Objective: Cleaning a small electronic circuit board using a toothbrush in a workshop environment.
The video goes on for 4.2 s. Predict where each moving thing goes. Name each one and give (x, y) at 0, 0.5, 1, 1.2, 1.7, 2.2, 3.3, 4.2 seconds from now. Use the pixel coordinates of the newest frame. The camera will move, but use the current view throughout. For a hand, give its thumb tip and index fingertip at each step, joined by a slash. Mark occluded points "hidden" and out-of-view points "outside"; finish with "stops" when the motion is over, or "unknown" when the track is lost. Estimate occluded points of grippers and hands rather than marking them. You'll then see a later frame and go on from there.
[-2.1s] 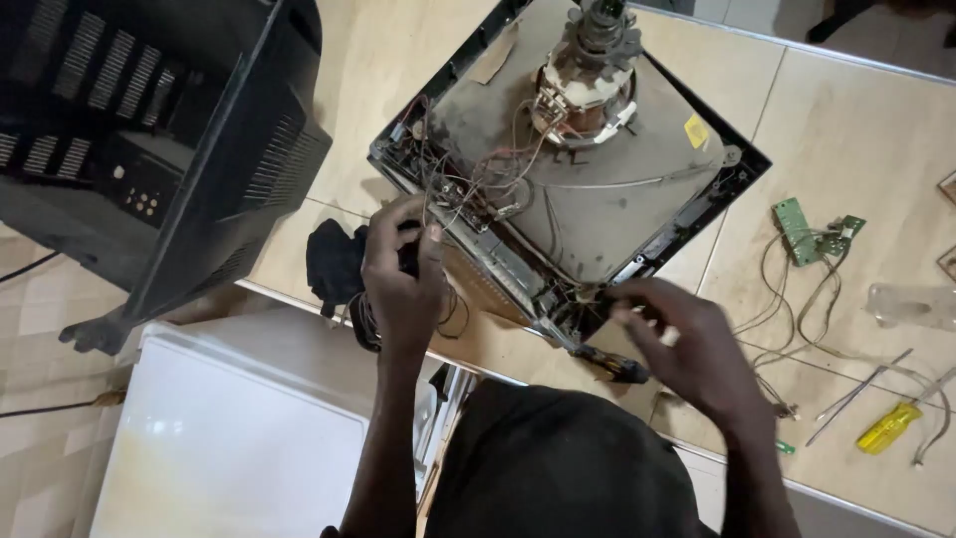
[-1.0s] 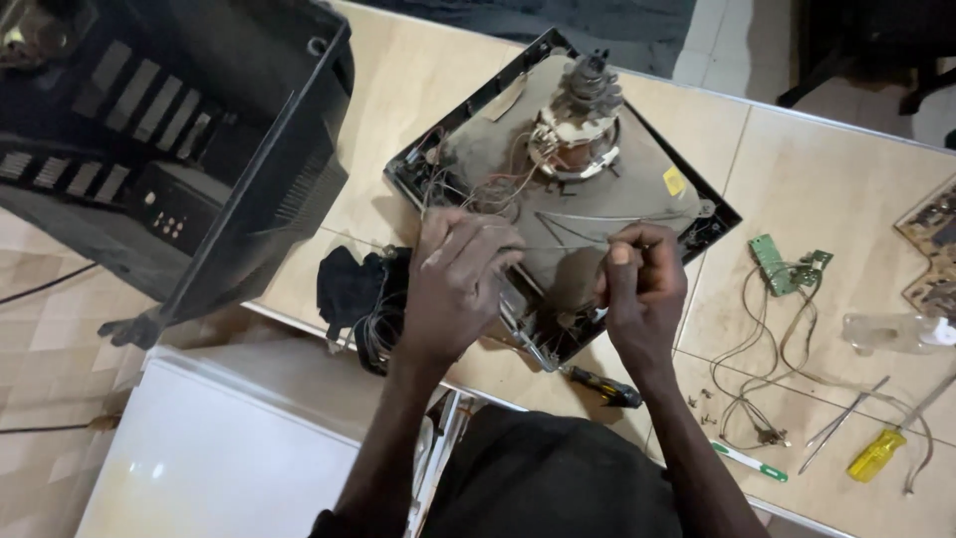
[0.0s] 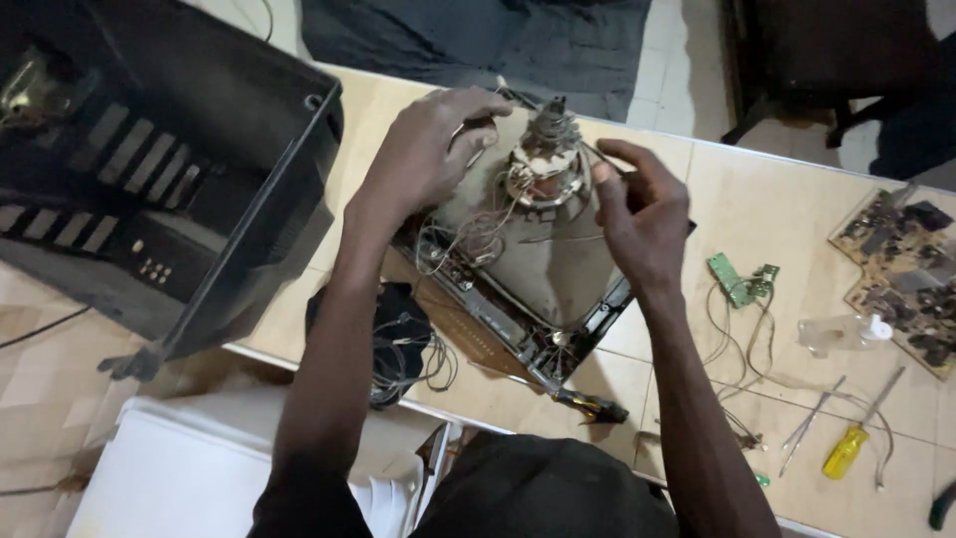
left hand: (484, 131)/(510, 109) (416, 242)/(414, 227) (409, 258)/(414, 178) (489, 243)/(483, 155) (449, 157)/(455, 167) (452, 228)/(453, 227) (624, 47)/(647, 40) (445, 205)/(472, 186)
right hand: (598, 164)/(598, 144) (557, 237)/(543, 225) (473, 330)/(482, 349) (435, 160)/(502, 193) (688, 130)/(700, 207) (606, 270)/(579, 273) (643, 331)/(621, 324) (692, 356)/(672, 363)

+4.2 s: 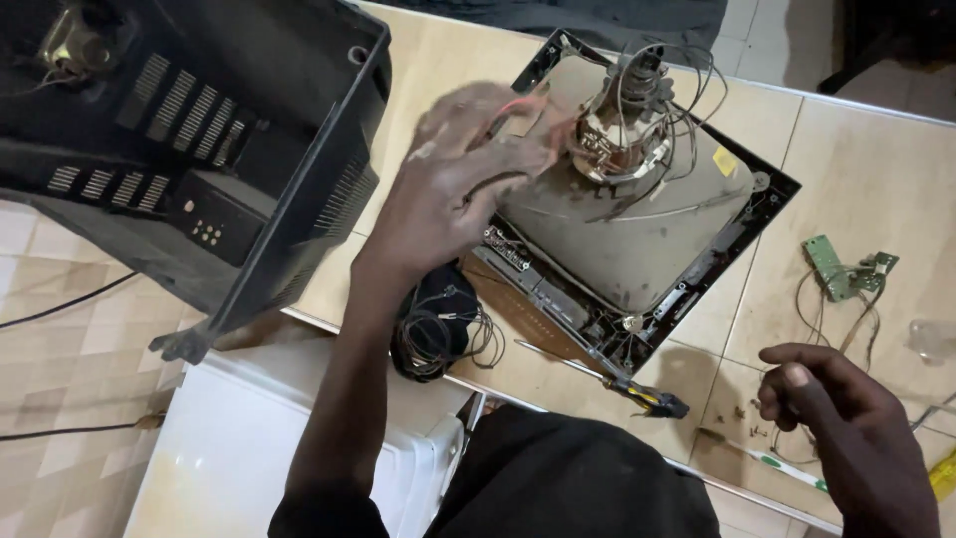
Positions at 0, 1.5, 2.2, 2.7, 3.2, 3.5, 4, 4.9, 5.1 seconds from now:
right hand: (793, 363)/(763, 368) (792, 438)/(763, 425) (764, 384)/(737, 376) (746, 372)/(721, 367) (766, 374)/(738, 369) (755, 366)/(729, 363) (754, 367)/(729, 363) (740, 349)/(720, 350) (737, 351)/(713, 351)

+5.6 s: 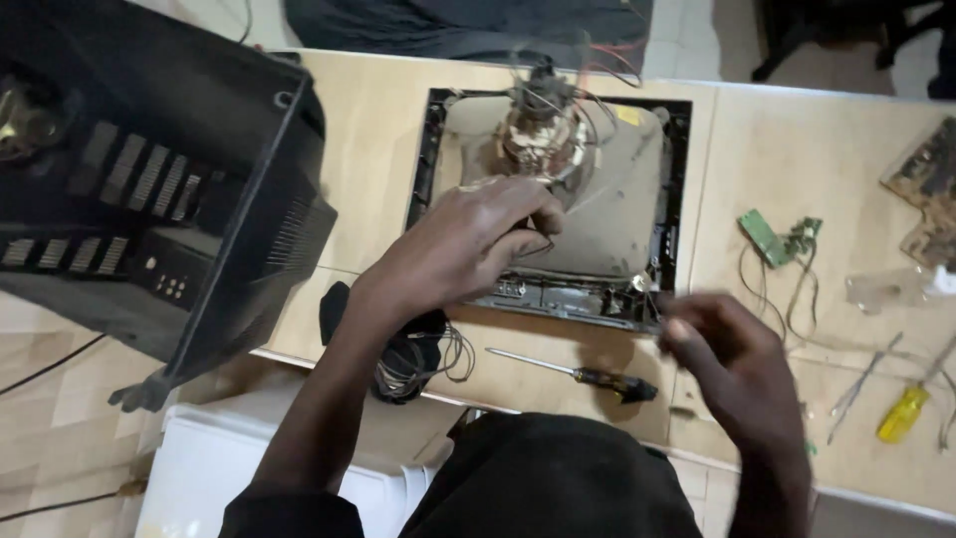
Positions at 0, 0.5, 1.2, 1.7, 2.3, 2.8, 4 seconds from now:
left hand: (536, 243)/(554, 231) (522, 209)/(508, 193) (528, 182)/(517, 152) (535, 184)/(524, 154) stops
right hand: (668, 323)/(663, 308) (581, 242)/(579, 228) (606, 166)/(606, 159) (598, 163)/(591, 168) (606, 164)/(607, 164) (639, 151)/(639, 143) (580, 127)/(583, 122)

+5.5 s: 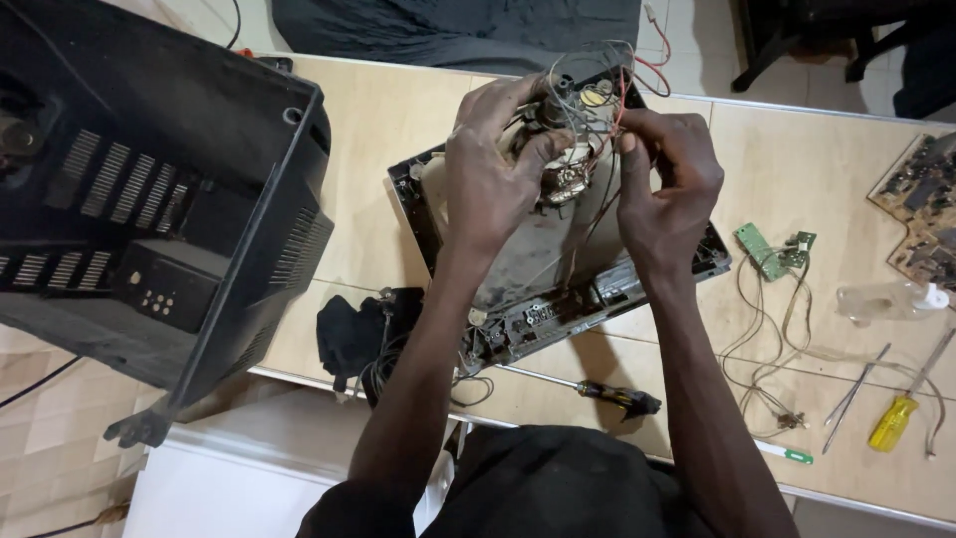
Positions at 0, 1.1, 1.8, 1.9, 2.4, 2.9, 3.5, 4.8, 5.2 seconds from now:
CRT picture tube in black front frame: (556, 221) (574, 212) (571, 209) (575, 203) (553, 214) (546, 214) (511, 180) (500, 183) (500, 183)
left hand: (561, 137)/(533, 73) (576, 124)/(559, 81) (572, 135)/(553, 79) (557, 138)/(543, 78) (448, 265)/(429, 232) (383, 317)/(396, 282) (337, 240)/(366, 219) (631, 391)/(634, 354) (486, 365)/(476, 346)
right hand: (629, 132)/(621, 119) (619, 183)/(616, 167) (597, 185)/(605, 178) (597, 188)/(608, 180) (681, 239)/(683, 235) (681, 298)/(675, 290) (630, 270)/(624, 276) (918, 398)/(907, 380) (913, 462)/(903, 446)

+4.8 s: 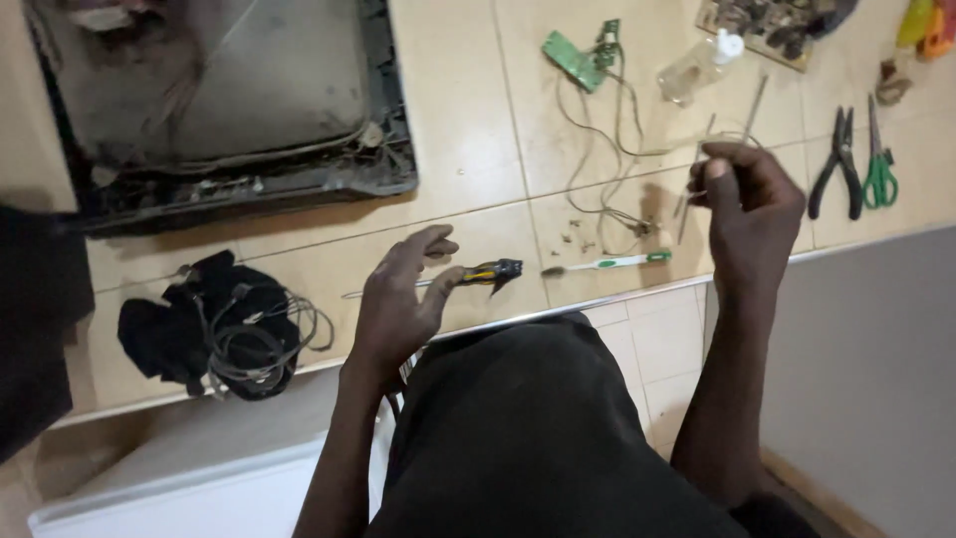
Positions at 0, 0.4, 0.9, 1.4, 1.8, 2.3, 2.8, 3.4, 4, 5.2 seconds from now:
coiled black power cord: (257, 341) (257, 341) (252, 346) (230, 363) (120, 405) outside outside outside outside outside
small brown and green circuit board with wire: (645, 229) (645, 229) (645, 229) (645, 229) (645, 229) (645, 229) (645, 229) (645, 229) (645, 229) (547, 205)
left hand: (456, 274)/(449, 233) (308, 308)/(288, 294) (230, 367)/(164, 379) (203, 400)/(142, 393) (63, 444)/(54, 423) outside outside outside (469, 285)/(463, 262) (544, 171)/(553, 191)
right hand: (716, 166)/(704, 151) (736, 229)/(728, 217) (653, 97)/(633, 89) (697, 161)/(679, 152) (684, 168)/(665, 157) (702, 196)/(690, 188) (816, 255)/(798, 238) (888, 314)/(872, 298) (693, 235)/(698, 201) (682, 238)/(694, 216)

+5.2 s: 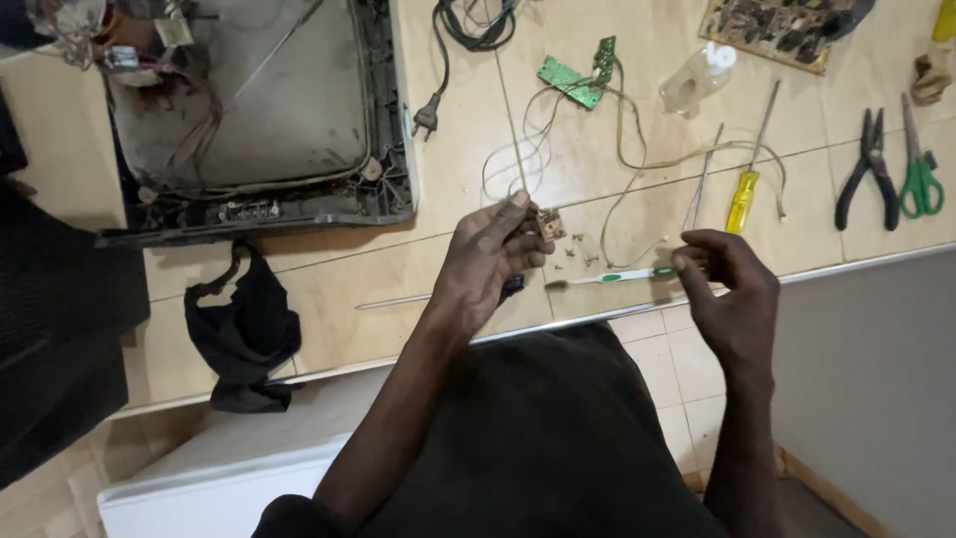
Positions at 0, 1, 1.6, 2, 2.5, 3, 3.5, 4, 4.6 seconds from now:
small brown and green circuit board with wire: (548, 224) (564, 167) (549, 146) (559, 143) (565, 144) (552, 149) (560, 147) (563, 165) (567, 165)
left hand: (524, 196)/(538, 214) (489, 152)/(504, 148) (424, 144)/(450, 137) (440, 142)/(466, 134) (472, 169)/(488, 98) (493, 143)/(503, 117) (442, 113)/(491, 111) (434, 128)/(494, 135) (444, 144)/(496, 143)
right hand: (673, 259)/(685, 237) (612, 206)/(614, 192) (538, 166)/(567, 153) (533, 167)/(556, 148) (546, 171)/(555, 152) (557, 157)/(539, 150) (559, 158)/(537, 157) (556, 187)/(558, 153) (546, 203)/(568, 154)

